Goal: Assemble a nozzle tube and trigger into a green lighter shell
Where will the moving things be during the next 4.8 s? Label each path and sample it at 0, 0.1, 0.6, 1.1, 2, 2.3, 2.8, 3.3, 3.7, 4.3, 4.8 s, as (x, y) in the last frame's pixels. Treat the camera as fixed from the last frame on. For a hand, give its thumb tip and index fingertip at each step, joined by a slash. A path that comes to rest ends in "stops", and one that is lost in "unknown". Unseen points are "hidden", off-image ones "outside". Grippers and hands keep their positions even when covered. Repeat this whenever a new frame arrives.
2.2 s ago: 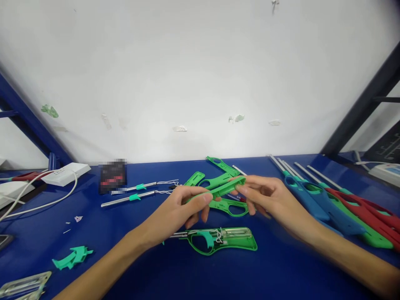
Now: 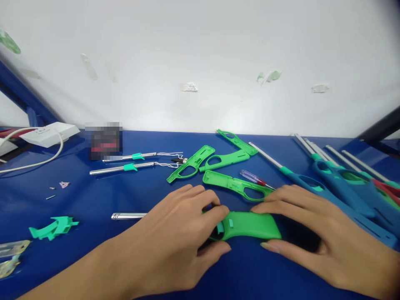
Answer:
green lighter shell cover: (234, 225) (234, 226) (234, 225) (232, 219) (236, 225) (237, 226) (235, 224) (234, 223) (229, 225) (227, 222) (230, 215)
green lighter body with nozzle tube and trigger: (224, 232) (223, 232) (225, 232) (230, 227) (234, 233) (235, 234) (233, 233) (230, 231) (226, 235) (222, 230) (226, 220)
left hand: (227, 237)/(227, 222) (225, 237)/(227, 226) (227, 232)/(226, 227) (228, 223)/(223, 213) (233, 224)/(230, 222) (239, 225)/(229, 224) (226, 220)/(227, 228) (232, 215)/(227, 231) (227, 224)/(221, 234) (226, 230)/(223, 222) (207, 217)/(207, 214)
right hand: (265, 237)/(253, 212) (264, 237)/(253, 212) (266, 247)/(257, 217) (268, 232)/(250, 210) (265, 233)/(250, 217) (266, 232)/(250, 219) (266, 230)/(253, 219) (263, 236)/(254, 227) (262, 264)/(268, 245) (263, 234)/(270, 240) (266, 227)/(257, 216)

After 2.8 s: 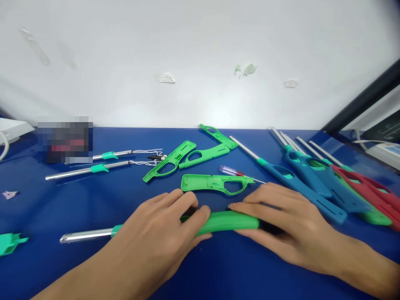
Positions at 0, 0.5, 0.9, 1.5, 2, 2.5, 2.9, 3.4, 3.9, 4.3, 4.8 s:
green lighter shell cover: (214, 219) (212, 218) (207, 221) (206, 218) (209, 211) (215, 205) (222, 208) (226, 212) (226, 210) (226, 213) (234, 217)
green lighter body with nozzle tube and trigger: (212, 228) (210, 226) (207, 231) (204, 226) (206, 216) (212, 211) (218, 215) (221, 219) (222, 217) (222, 221) (223, 223)
left hand: (205, 216)/(207, 223) (209, 211)/(207, 227) (205, 220)/(200, 231) (205, 226)/(203, 218) (187, 215)/(187, 212) (186, 208)/(180, 211) (189, 207)/(180, 220) (191, 209)/(177, 226) (199, 219)/(187, 211) (198, 218)/(194, 208) (195, 200)/(198, 199)
right hand: (242, 222)/(231, 212) (238, 228)/(232, 220) (235, 256)/(244, 235) (238, 227)/(246, 231) (243, 218)/(235, 208) (248, 212)/(240, 197) (254, 210)/(236, 197) (256, 216)/(238, 201) (256, 213)/(239, 199) (255, 217)/(237, 201) (256, 217)/(249, 197)

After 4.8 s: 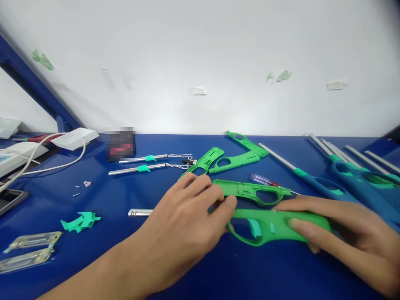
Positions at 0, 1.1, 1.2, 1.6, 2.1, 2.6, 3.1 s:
green lighter shell cover: (270, 227) (270, 225) (273, 231) (271, 241) (255, 226) (256, 218) (263, 205)
green lighter body with nozzle tube and trigger: (258, 231) (268, 234) (271, 241) (271, 253) (253, 234) (254, 226) (261, 213)
left hand: (230, 204)/(231, 203) (245, 214)/(247, 210) (254, 222)/(250, 214) (251, 234)/(248, 252) (232, 216)/(246, 226) (240, 209)/(236, 200) (220, 202)/(220, 199)
right hand: (295, 232)/(285, 208) (299, 243)/(275, 223) unknown

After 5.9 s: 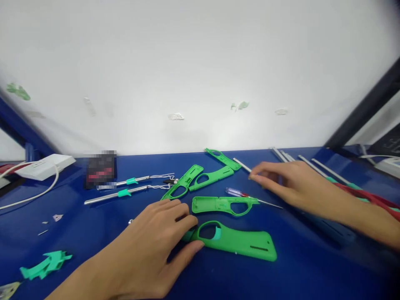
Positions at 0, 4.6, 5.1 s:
tiny metal screw: (42, 232) (49, 226) (60, 218)
left hand: (198, 230)/(197, 235) (53, 230)/(46, 223) (42, 216)/(43, 220)

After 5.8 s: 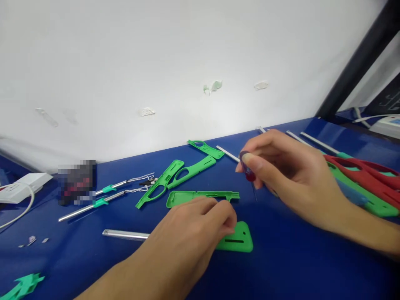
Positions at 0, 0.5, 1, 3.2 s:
green lighter shell cover: (224, 238) (217, 242) (213, 245) (209, 241)
green lighter body with nozzle tube and trigger: (220, 245) (214, 249) (211, 252) (205, 246)
small screwdriver with purple and red handle: (250, 174) (256, 173) (257, 172) (244, 195)
left hand: (222, 215)/(227, 235) (230, 212)/(244, 233) (225, 219)/(248, 240) (220, 248)/(230, 229)
right hand: (236, 155)/(242, 161) (235, 157)/(242, 161) (235, 155)/(247, 160) (259, 171)/(231, 166)

